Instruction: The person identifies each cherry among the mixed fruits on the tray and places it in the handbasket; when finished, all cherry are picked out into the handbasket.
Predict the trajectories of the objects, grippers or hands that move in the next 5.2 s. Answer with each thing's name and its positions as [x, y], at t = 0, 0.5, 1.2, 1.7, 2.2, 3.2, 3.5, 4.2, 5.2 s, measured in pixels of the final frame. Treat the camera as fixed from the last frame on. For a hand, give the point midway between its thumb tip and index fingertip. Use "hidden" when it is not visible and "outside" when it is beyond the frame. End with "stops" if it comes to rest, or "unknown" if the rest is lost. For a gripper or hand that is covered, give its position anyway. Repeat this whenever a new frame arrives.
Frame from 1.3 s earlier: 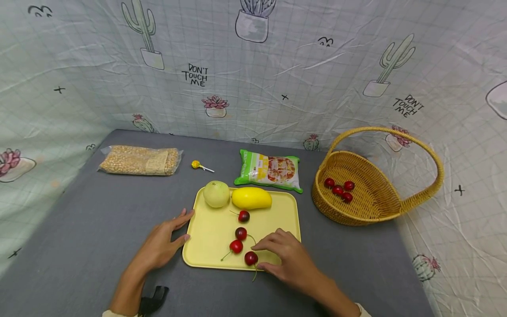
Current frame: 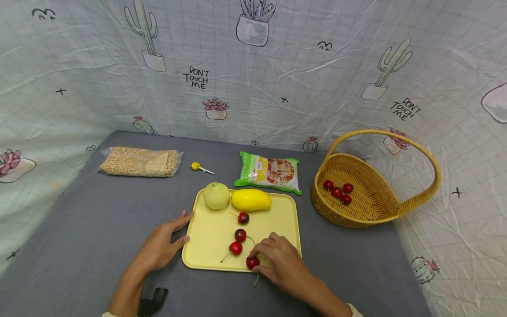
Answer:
dark red cherry: [253, 262] [263, 249] [287, 225] [306, 212] [325, 203] [356, 190] [359, 192] [357, 194] [356, 198]
right hand: [249, 267] [260, 253] [287, 228] [306, 216] [325, 206] [356, 191] [358, 191] [358, 192] [355, 196]

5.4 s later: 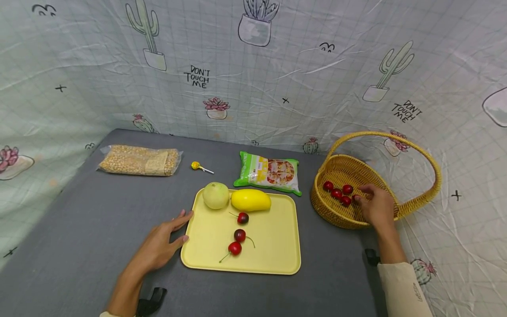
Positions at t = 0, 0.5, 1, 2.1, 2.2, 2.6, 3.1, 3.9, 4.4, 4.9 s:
bright red cherry: [234, 248] [234, 248] [234, 248] [234, 248] [234, 248] [234, 248] [234, 248] [235, 253] [238, 257] [245, 246]
right hand: [357, 192] [357, 185] [338, 186] [282, 218] [276, 221] [254, 241] [238, 255] [234, 257] [234, 261] [241, 251]

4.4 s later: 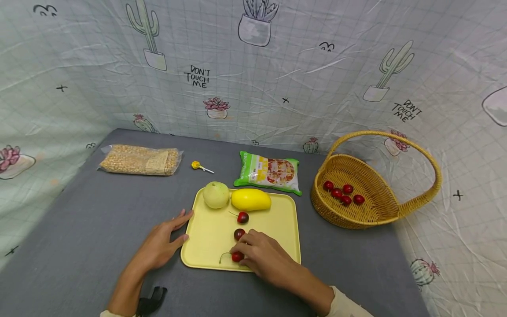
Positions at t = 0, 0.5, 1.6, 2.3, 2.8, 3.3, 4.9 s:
bright red cherry: [238, 256] [245, 245] [279, 212] [310, 191] [327, 185] [337, 183] [339, 182]
right hand: [234, 260] [241, 250] [277, 216] [309, 194] [327, 186] [337, 183] [340, 182]

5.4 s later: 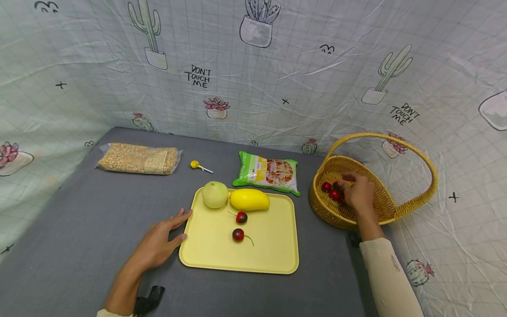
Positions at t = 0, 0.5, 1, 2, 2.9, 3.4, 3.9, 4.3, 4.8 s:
red-black cherry: [238, 235] [238, 235] [238, 235] [238, 235] [238, 235] [242, 242] [249, 243] [261, 234] [276, 220]
right hand: [340, 177] [348, 167] [333, 175] [279, 207] [237, 240] [238, 248] [244, 249] [257, 239] [271, 225]

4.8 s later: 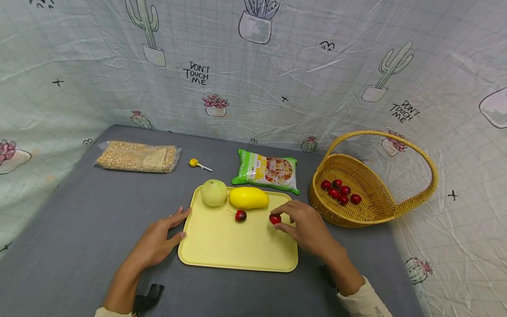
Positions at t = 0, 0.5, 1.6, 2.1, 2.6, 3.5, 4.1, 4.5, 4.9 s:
red-black cherry: [275, 218] [285, 213] [309, 198] [321, 191] [330, 184] [333, 176] [331, 177] [330, 180] [328, 181]
right hand: [270, 223] [281, 217] [306, 201] [318, 193] [329, 185] [332, 176] stops

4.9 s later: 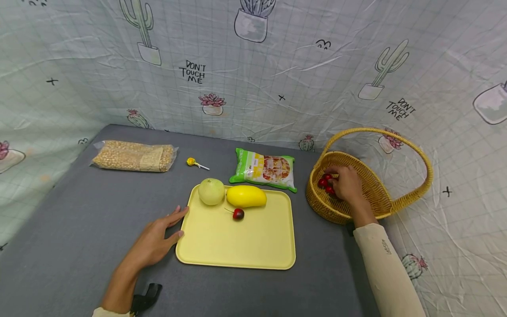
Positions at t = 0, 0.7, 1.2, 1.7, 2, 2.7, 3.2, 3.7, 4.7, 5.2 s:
red-black cherry: [238, 214] [238, 214] [238, 214] [238, 214] [238, 214] [238, 214] [238, 214] [238, 220] [257, 229] [270, 220]
right hand: [327, 176] [334, 167] [324, 172] [294, 187] [275, 201] [243, 223] [236, 225] [235, 228] [251, 234] [264, 224]

